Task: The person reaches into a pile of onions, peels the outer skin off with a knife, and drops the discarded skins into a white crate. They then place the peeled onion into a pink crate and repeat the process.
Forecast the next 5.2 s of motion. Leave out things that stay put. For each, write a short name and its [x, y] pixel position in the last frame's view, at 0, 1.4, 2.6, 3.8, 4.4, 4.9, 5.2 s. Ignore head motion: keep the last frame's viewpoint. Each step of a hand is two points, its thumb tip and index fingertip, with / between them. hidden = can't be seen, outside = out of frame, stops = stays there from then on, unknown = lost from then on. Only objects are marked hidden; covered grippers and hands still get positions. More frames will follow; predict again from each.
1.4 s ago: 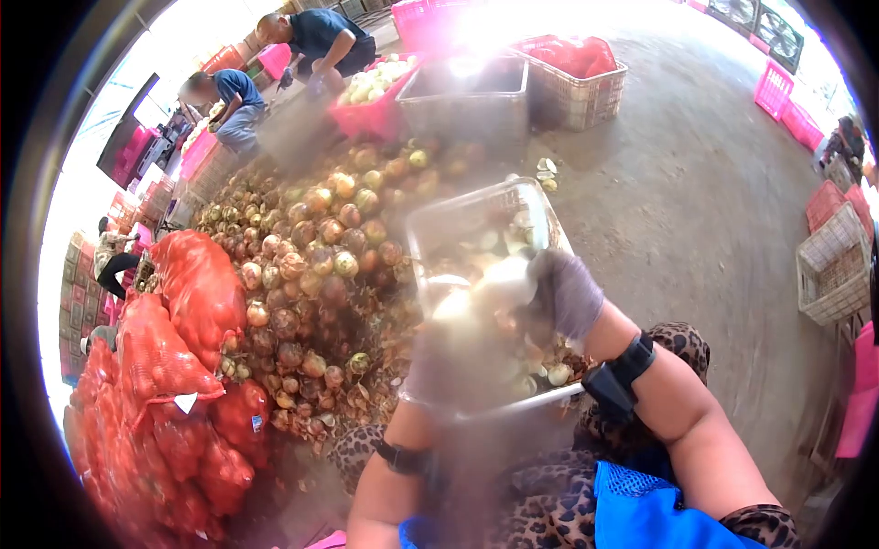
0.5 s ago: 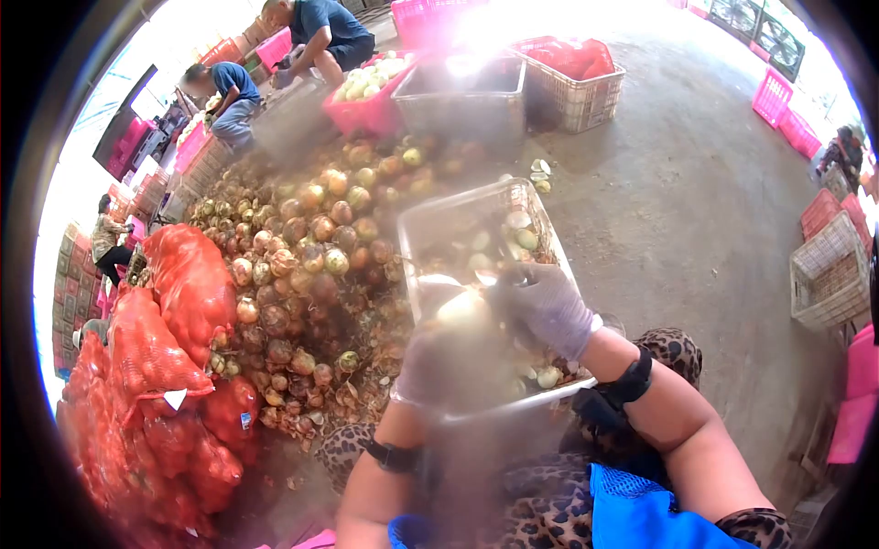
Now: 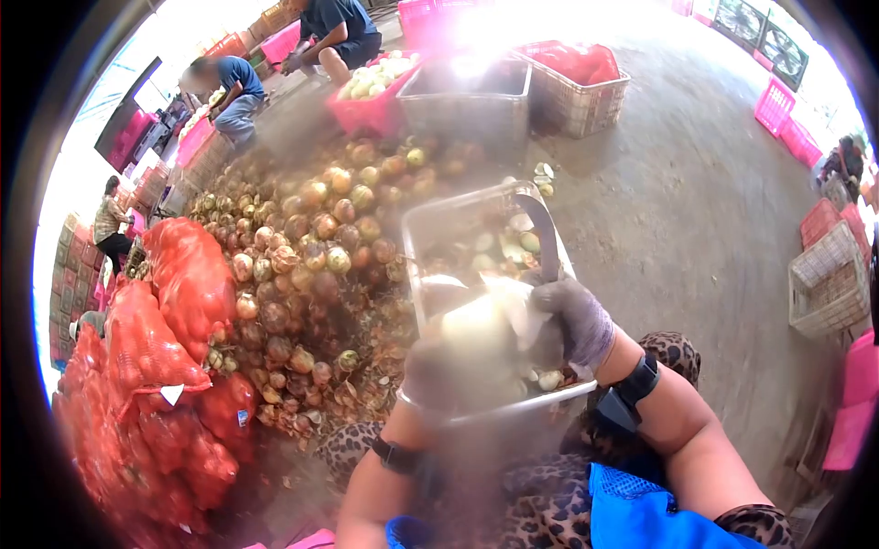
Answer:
small peeling knife: [544, 240] [518, 249] [484, 316] [451, 319] [517, 292] hidden hidden
pale white onion: [474, 324] [430, 313] outside hidden hidden hidden hidden
yellowish onion: hidden hidden hidden [342, 332] [438, 335] [433, 320] [431, 324]
left hand: [483, 349]/[485, 296] [429, 340]/[415, 275] outside [329, 330]/[346, 322] [408, 332]/[442, 312] [384, 304]/[433, 320] [403, 314]/[434, 318]
right hand: [527, 302]/[508, 288] [510, 298]/[509, 241] [504, 335]/[487, 304] [454, 333]/[452, 315] [504, 299]/[498, 287] [490, 357]/[492, 350] [488, 354]/[492, 353]

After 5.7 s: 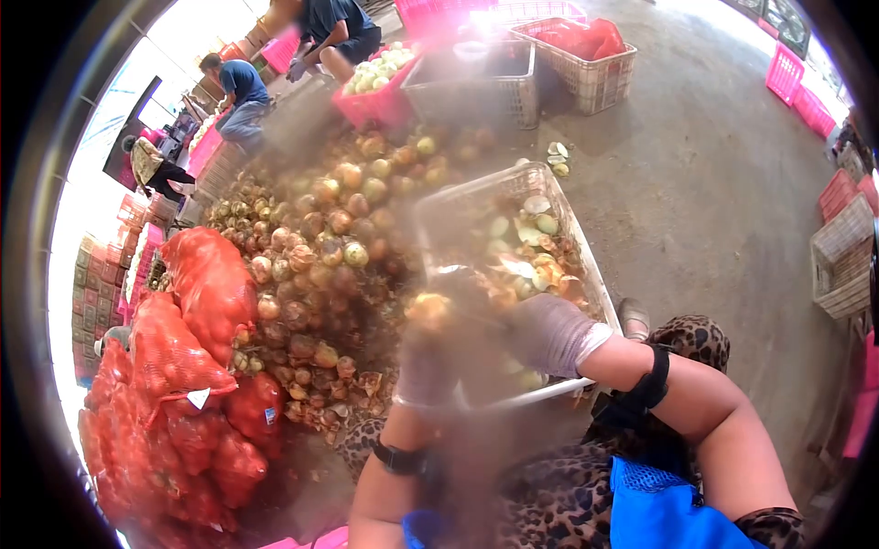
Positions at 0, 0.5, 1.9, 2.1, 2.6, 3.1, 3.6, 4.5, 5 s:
small peeling knife: hidden hidden [547, 234] [520, 286] [503, 290] hidden hidden hidden [522, 290]
yellowish onion: [435, 314] [431, 321] [468, 323] [478, 299] [480, 303] [488, 306] [445, 298] [433, 278] [470, 286]
left hand: [445, 317]/[435, 285] [419, 323]/[425, 323] [463, 345]/[468, 294] [461, 335]/[458, 271] [504, 335]/[473, 283] [514, 339]/[484, 290] [467, 328]/[433, 269] [429, 296]/[446, 273] [471, 300]/[477, 270]
right hand: [503, 337]/[514, 337] [499, 337]/[518, 332] [538, 273]/[531, 238] [518, 326]/[490, 288] [508, 330]/[496, 285] [516, 323]/[514, 288] [510, 332]/[505, 326] [524, 330]/[508, 308] [512, 308]/[510, 301]

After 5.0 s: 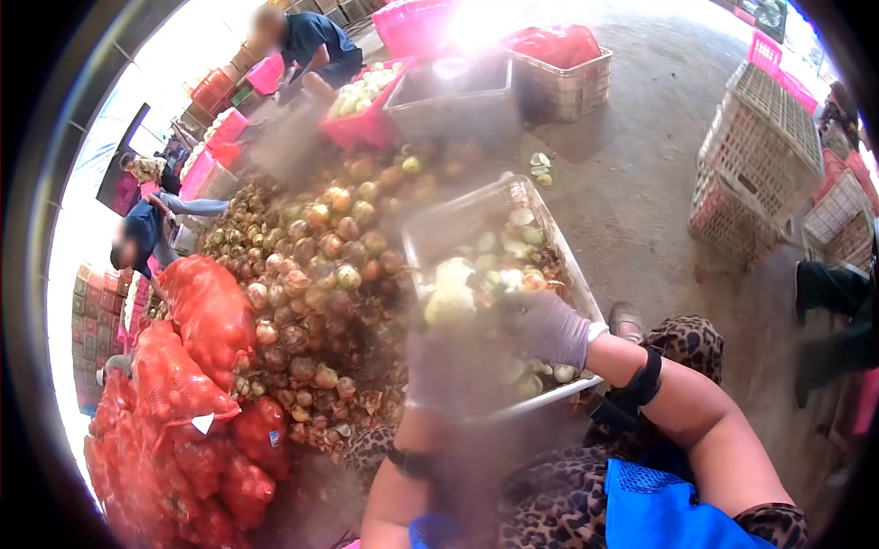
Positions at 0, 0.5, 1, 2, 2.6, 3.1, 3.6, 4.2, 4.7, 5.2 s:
small peeling knife: [503, 305] [513, 297] [543, 275] hidden [502, 310] [494, 295] [505, 288] [523, 276] [493, 327] [486, 328]
yellowish onion: [450, 305] [489, 309] [506, 279] outside hidden hidden hidden hidden hidden hidden
orange-tinged onion: hidden hidden hidden hidden hidden [394, 321] [437, 294] [450, 298] [430, 305] [439, 315]
left hand: [451, 319]/[457, 289] [504, 335]/[483, 295] [488, 330]/[482, 306] outside [382, 348]/[380, 339] [385, 316]/[397, 315] [417, 301]/[421, 294] [447, 305]/[451, 274] [441, 310]/[430, 279] [439, 321]/[443, 292]
right hand: [493, 323]/[492, 316] [502, 335]/[505, 317] [519, 298]/[513, 292] [488, 358]/[493, 364] [495, 323]/[494, 316] [487, 312]/[484, 302] [451, 325]/[450, 288] [502, 285]/[503, 278] [485, 343]/[502, 340] [503, 344]/[509, 338]

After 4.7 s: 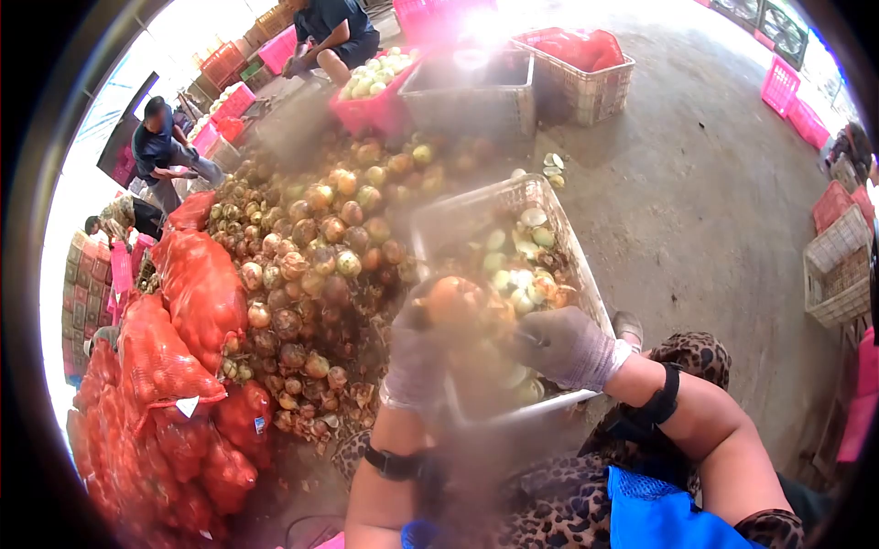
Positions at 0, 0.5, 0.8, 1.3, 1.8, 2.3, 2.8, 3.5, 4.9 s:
small peeling knife: [519, 334] [507, 333] [513, 325] [542, 296] [528, 291] hidden hidden hidden hidden
orange-tinged onion: [453, 305] [463, 317] [466, 316] [499, 322] [472, 322] [493, 322] [455, 323] [437, 304] [481, 323]
left hand: [468, 313]/[453, 276] [467, 325]/[467, 291] [477, 325]/[467, 290] [505, 355]/[497, 307] [490, 355]/[457, 282] [505, 336]/[490, 302] [474, 342]/[453, 300] [439, 309]/[443, 288] [464, 342]/[472, 325]
right hand: [509, 350]/[526, 347] [525, 352]/[529, 345] [522, 381]/[510, 369] [526, 307]/[521, 307] [520, 321]/[514, 307] [507, 336]/[509, 311] [539, 347]/[529, 330] [511, 350]/[508, 332] [512, 313]/[511, 307]

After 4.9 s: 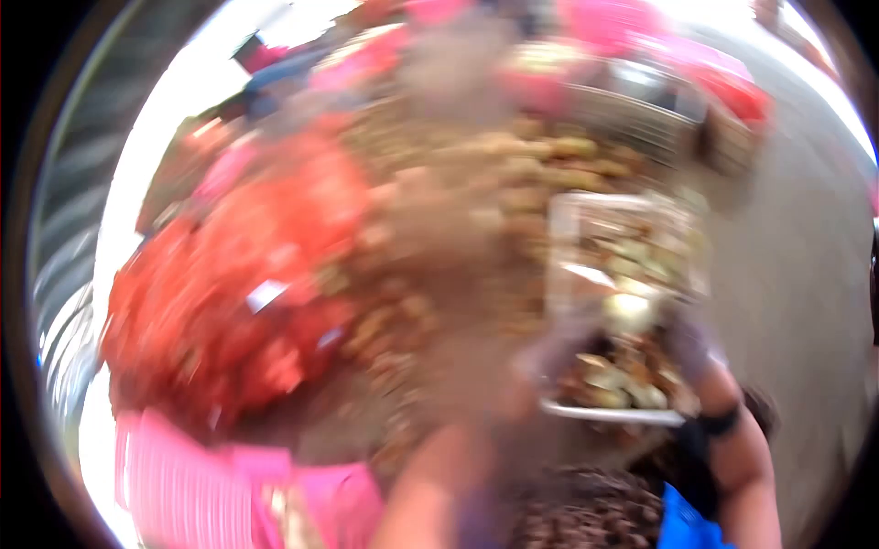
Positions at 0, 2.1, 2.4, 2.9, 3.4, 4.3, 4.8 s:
small peeling knife: hidden [675, 324] [689, 276] hidden hidden [683, 333] [684, 302]
orange-tinged onion: [628, 312] [644, 366] [664, 315] [656, 295] [662, 296] hidden hidden
left hand: [617, 321]/[622, 310] [652, 375]/[648, 351] [671, 313]/[661, 291] [668, 320]/[659, 280] [660, 306]/[663, 284] [289, 493]/[266, 482] [494, 378]/[495, 363]
right hand: [652, 314]/[651, 308] [655, 377]/[657, 342] [669, 317]/[670, 298] [668, 307]/[665, 273] [685, 304]/[680, 292] [680, 344]/[684, 329] [694, 318]/[695, 311]

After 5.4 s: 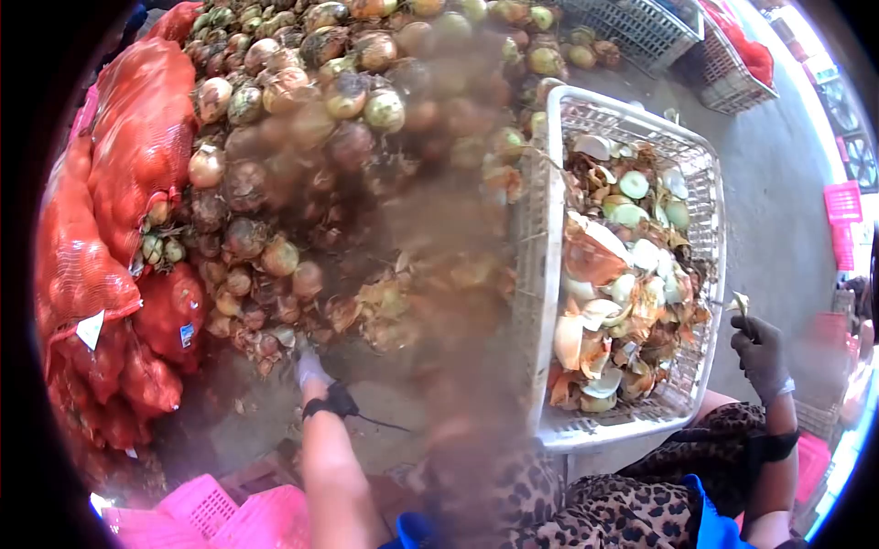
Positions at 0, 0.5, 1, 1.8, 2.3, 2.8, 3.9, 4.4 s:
small peeling knife: [740, 314] [752, 325] [755, 317] [805, 394] [801, 360] [768, 323] [751, 346] [762, 359]
handful of dry onion skins: [398, 305] [415, 309] [477, 281] [592, 230] [629, 229] [607, 205] [607, 205] hidden
handful of dry onion skins: hidden hidden hidden hidden hidden [433, 264] [422, 255] [709, 196]
left hand: [302, 333]/[312, 341] [499, 289]/[504, 251] [492, 200]/[484, 185] [621, 264]/[621, 257] [639, 210]/[648, 177] [473, 274]/[442, 259] [446, 293]/[449, 281] [656, 155]/[662, 119]
right hand: [743, 335]/[738, 323] [748, 347]/[746, 332] [754, 344]/[751, 331] [802, 404]/[805, 394] [794, 391]/[793, 374] [768, 360]/[765, 341] [751, 365]/[753, 347] [765, 377]/[768, 360]

